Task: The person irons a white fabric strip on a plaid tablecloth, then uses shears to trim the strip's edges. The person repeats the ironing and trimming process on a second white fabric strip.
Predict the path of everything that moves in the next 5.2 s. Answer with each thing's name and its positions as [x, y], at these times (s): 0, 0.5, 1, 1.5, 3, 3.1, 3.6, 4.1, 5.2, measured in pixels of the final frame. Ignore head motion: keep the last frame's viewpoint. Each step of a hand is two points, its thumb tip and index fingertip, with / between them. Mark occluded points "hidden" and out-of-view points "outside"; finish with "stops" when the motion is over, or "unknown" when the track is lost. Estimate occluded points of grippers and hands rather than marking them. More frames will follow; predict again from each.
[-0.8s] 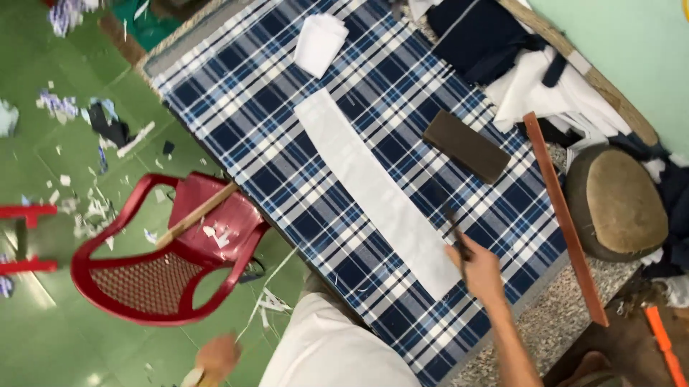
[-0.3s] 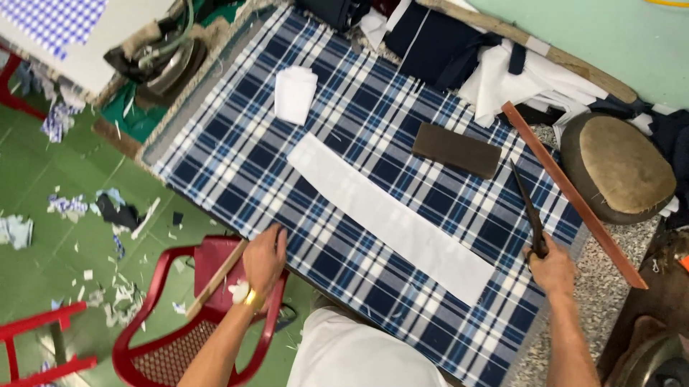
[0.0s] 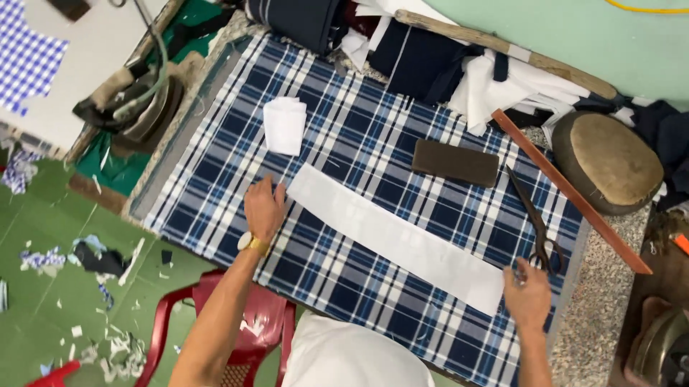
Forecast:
long white fabric strip: [394, 239] [387, 237] [384, 235] [346, 211] [364, 224] [363, 224] [376, 232] [400, 245] [407, 257]
small stack of white fabric pieces: [284, 126] [299, 123] [418, 228] [418, 228] hidden hidden hidden hidden hidden
left hand: [281, 184]/[270, 176] [295, 125]/[286, 122] [375, 217]/[357, 201] [312, 195]/[300, 185] [375, 225]/[350, 217] [373, 225]/[349, 217] [382, 233]/[373, 233] [411, 247]/[389, 234] [403, 249]/[411, 243]
right hand: [509, 269]/[519, 260] [485, 307]/[500, 308] [480, 294]/[499, 292] [376, 237]/[395, 212] outside outside [673, 350]/outside [675, 345]/outside [459, 256]/[466, 247]

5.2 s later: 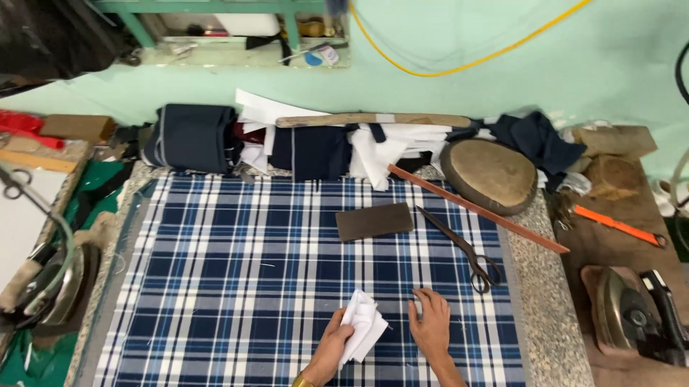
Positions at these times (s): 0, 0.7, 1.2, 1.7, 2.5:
large dark tailor's shears: [463, 245] [463, 245] [463, 245] [463, 245] [381, 214]
long white fabric strip: [362, 328] [341, 186] [315, 111] stops
dark rectangular block: [374, 221] [374, 221] [374, 221] [306, 221] [212, 193]
left hand: [351, 325]/[359, 314] [346, 195]/[345, 175] [378, 189]/[361, 169] [303, 237]/[311, 213] [212, 207]/[216, 185]
right hand: [410, 303]/[414, 291] [412, 302]/[415, 291] [412, 300]/[415, 289] [450, 275]/[457, 261] [388, 221]/[384, 209]

